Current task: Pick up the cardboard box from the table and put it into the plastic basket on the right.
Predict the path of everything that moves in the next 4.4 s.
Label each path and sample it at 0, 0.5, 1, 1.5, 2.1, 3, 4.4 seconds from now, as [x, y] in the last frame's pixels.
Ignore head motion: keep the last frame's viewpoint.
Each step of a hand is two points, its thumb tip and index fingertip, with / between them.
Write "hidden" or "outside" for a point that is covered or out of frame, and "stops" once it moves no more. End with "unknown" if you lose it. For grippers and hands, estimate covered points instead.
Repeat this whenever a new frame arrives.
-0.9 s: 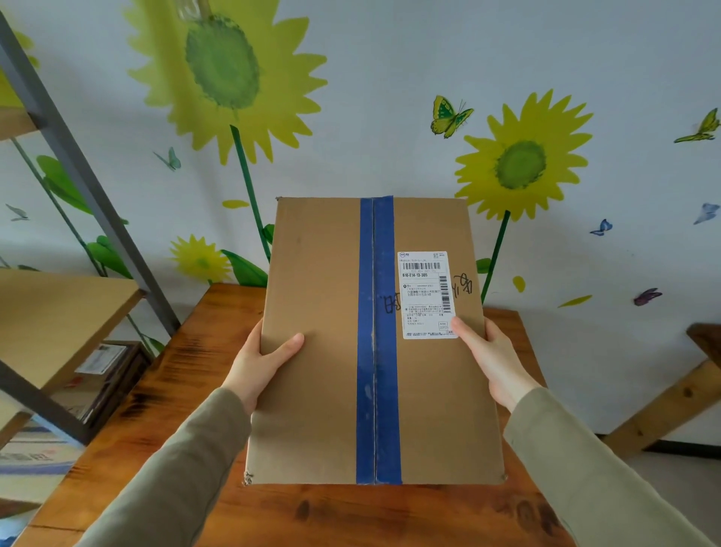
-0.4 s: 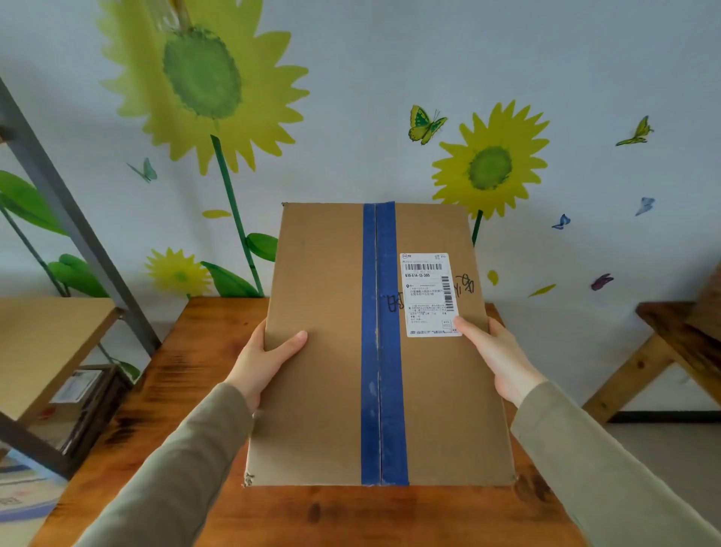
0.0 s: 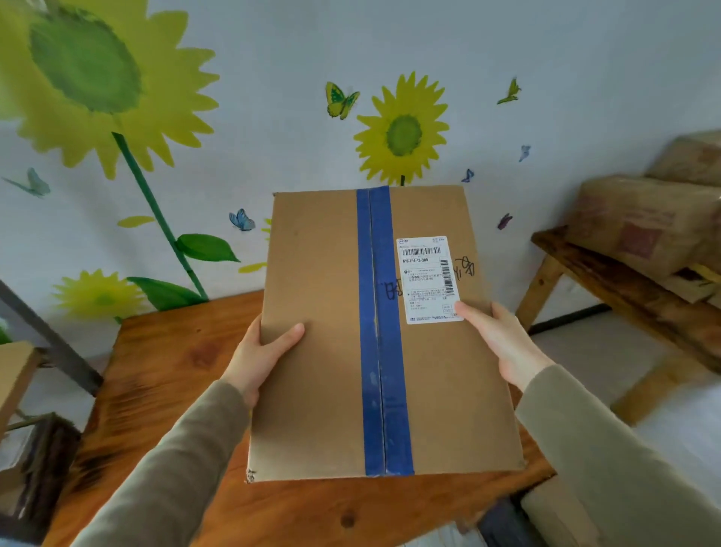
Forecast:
flat cardboard box with blue tape: [381, 325] [574, 391] outside outside outside [710, 518] [688, 518]
left hand: [304, 323]/[286, 309] [486, 357]/[466, 338] outside/[669, 379] outside/[718, 394] outside/[698, 423] [646, 431]/[637, 448] [628, 446]/[616, 443]
right hand: [454, 303]/[456, 300] [695, 405]/[697, 407] outside outside outside outside outside

